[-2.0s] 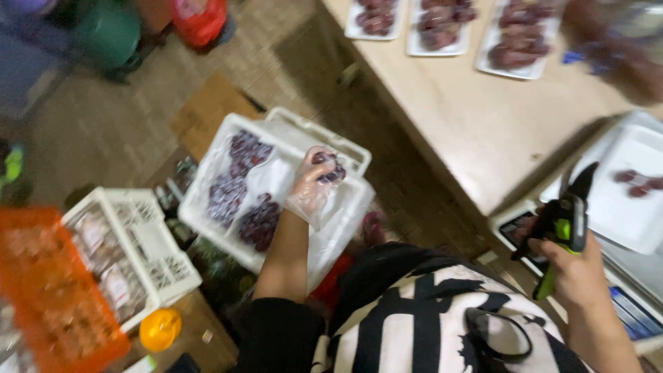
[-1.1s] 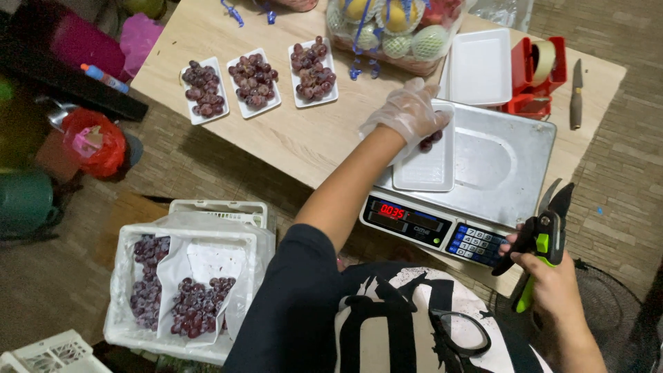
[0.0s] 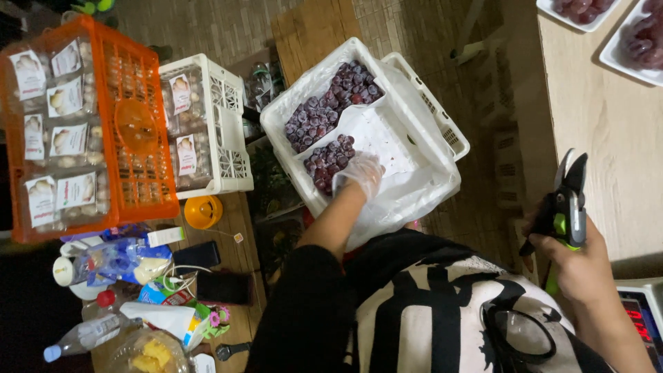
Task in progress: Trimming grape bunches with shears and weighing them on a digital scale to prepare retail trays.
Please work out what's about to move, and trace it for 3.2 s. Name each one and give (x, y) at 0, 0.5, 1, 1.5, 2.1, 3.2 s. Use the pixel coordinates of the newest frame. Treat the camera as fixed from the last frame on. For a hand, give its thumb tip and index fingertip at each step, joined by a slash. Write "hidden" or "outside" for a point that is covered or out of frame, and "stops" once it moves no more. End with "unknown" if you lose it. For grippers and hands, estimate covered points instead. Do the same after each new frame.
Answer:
black and green pruning shears: (567, 214) (600, 246) (624, 270) outside outside (543, 215)
small sprig of red grapes: hidden hidden (436, 124) outside outside hidden
left hand: (370, 177)/(375, 171) (369, 178)/(378, 173) (442, 142)/(449, 115) outside (550, 188)/(556, 171) (372, 168)/(367, 155)
right hand: (533, 238)/(539, 215) (562, 261)/(570, 248) (582, 284)/(604, 258) outside outside (515, 239)/(522, 217)

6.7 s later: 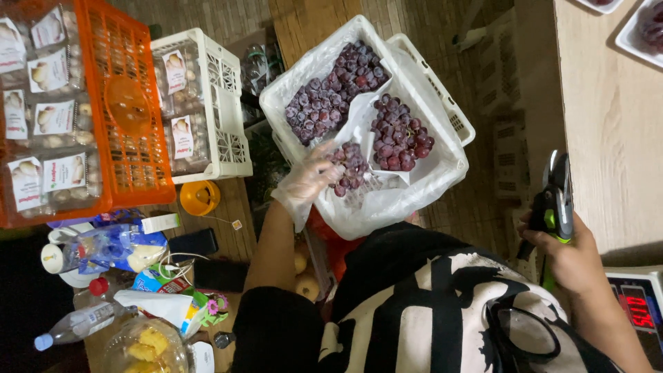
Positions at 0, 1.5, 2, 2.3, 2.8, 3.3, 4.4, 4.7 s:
black and green pruning shears: (556, 207) (636, 291) (638, 241) (662, 255) outside (655, 267) (628, 249) (626, 240)
bunch of red grapes: (348, 169) outside outside outside outside outside outside outside
left hand: (339, 167)/(332, 161) outside outside outside outside outside outside outside
right hand: (528, 234)/(533, 214) (601, 298)/(610, 283) (605, 244)/(603, 238) (622, 247)/(626, 243) (627, 256)/(634, 252) (618, 259)/(622, 256) (603, 245)/(602, 243) (602, 240)/(598, 237)

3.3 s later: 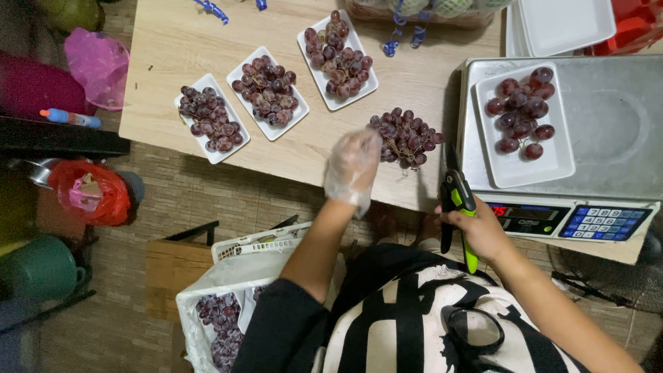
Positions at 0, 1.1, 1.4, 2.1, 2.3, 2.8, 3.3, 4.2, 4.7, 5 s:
black and green pruning shears: (457, 193) (439, 195) (430, 193) (427, 185) (418, 179) (409, 166) (413, 171) (436, 171) (388, 115) (414, 97)
bunch of red grapes: (404, 137) (402, 141) (402, 142) (397, 136) (393, 141) (390, 142) (380, 141) (349, 139) (342, 139) (337, 151)
grape cluster with long stem: hidden hidden hidden hidden hidden hidden (405, 130) (405, 130) (365, 136) (371, 131)
left hand: (388, 148)/(391, 144) (389, 141)/(395, 138) (390, 140)/(390, 141) (397, 141)/(393, 138) (392, 143)/(392, 135) (390, 140)/(387, 124) (368, 133)/(369, 113) (332, 135)/(337, 124) (332, 140)/(327, 138) (317, 147)/(315, 144)
right hand: (439, 219)/(441, 207) (427, 217)/(430, 205) (422, 216)/(423, 207) (420, 207)/(427, 194) (412, 202)/(420, 187) (408, 189)/(414, 178) (405, 191)/(414, 183) (422, 188)/(426, 177) (366, 132)/(381, 125) (395, 124)/(408, 109)

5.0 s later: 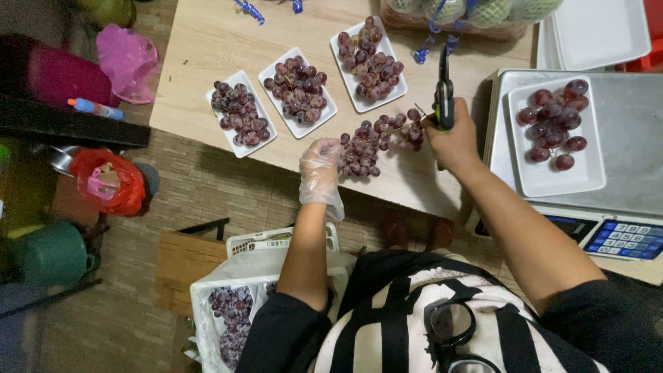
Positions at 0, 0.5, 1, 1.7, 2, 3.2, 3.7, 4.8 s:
black and green pruning shears: (443, 102) (483, 79) (474, 86) (657, 103) (450, 165) (423, 150) (616, 195) (621, 175)
bunch of red grapes: (362, 151) (375, 152) (346, 151) (343, 151) (343, 151) (345, 137) (333, 153) (333, 153)
grape cluster with long stem: (408, 127) (432, 118) (432, 132) (578, 159) (573, 168) stops
loose sprig of red grapes: hidden hidden (376, 133) (376, 133) (376, 133) (376, 133) (438, 134) (541, 163)
left hand: (342, 146)/(340, 143) (354, 151)/(356, 146) (332, 143)/(333, 145) (327, 151)/(323, 155) (328, 152)/(325, 152) (303, 124)/(316, 119) (416, 130)/(421, 129) (561, 162)/(553, 148)
right hand: (422, 126)/(436, 112) (466, 106)/(480, 90) (456, 116)/(469, 103) (615, 121)/(660, 110) (440, 184)/(448, 167) (412, 170)/(416, 164) (568, 211)/(573, 203) (572, 188)/(580, 175)

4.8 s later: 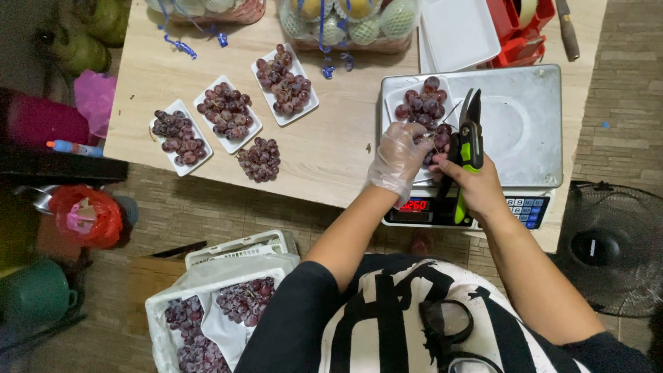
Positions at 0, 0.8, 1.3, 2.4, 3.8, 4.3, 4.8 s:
black and green pruning shears: (469, 148) (496, 173) (480, 156) (523, 168) (344, 188) (342, 189) (327, 179)
bunch of red grapes: (260, 160) (260, 160) (260, 160) (253, 163) (319, 160) (316, 157) (321, 157)
loose sprig of red grapes: (425, 148) (426, 168) (420, 168) (421, 159) stops
left hand: (429, 144)/(424, 133) (422, 171)/(426, 168) (423, 163)/(427, 149) (288, 143)/(262, 141) (290, 161)/(291, 150) (311, 176)/(299, 169) (310, 177)/(308, 173)
right hand: (435, 164)/(442, 152) (461, 183)/(473, 170) (450, 173)/(462, 155) (486, 180)/(494, 162) (340, 205)/(342, 201) (338, 205)/(347, 193) (329, 197)/(340, 179)

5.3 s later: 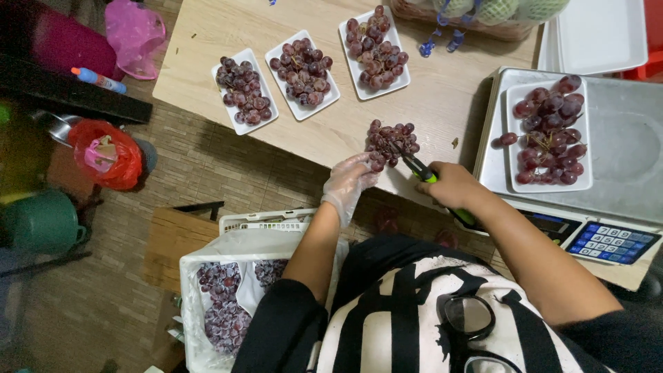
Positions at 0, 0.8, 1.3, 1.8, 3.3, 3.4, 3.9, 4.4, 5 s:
black and green pruning shears: (417, 168) (630, 255) (653, 218) (650, 144) (513, 186) (496, 190) (492, 192) (477, 192) (466, 191)
bunch of red grapes: (392, 141) (397, 144) (397, 144) (397, 144) (398, 140) (400, 140) (409, 138) (398, 128) (393, 127)
left hand: (372, 165)/(372, 155) (562, 166)/(564, 157) (501, 140)/(498, 126) (508, 148)/(494, 132) (396, 136)/(381, 121) (400, 133)/(391, 121) (417, 126)/(419, 113) (384, 136)/(384, 110) (360, 143)/(357, 128)
right hand: (420, 185)/(428, 174) (598, 268)/(605, 272) (624, 228)/(644, 223) (640, 174)/(657, 149) (494, 209)/(502, 186) (474, 211)/(486, 193) (467, 213)/(474, 199) (457, 212)/(461, 199) (448, 212)/(455, 200)

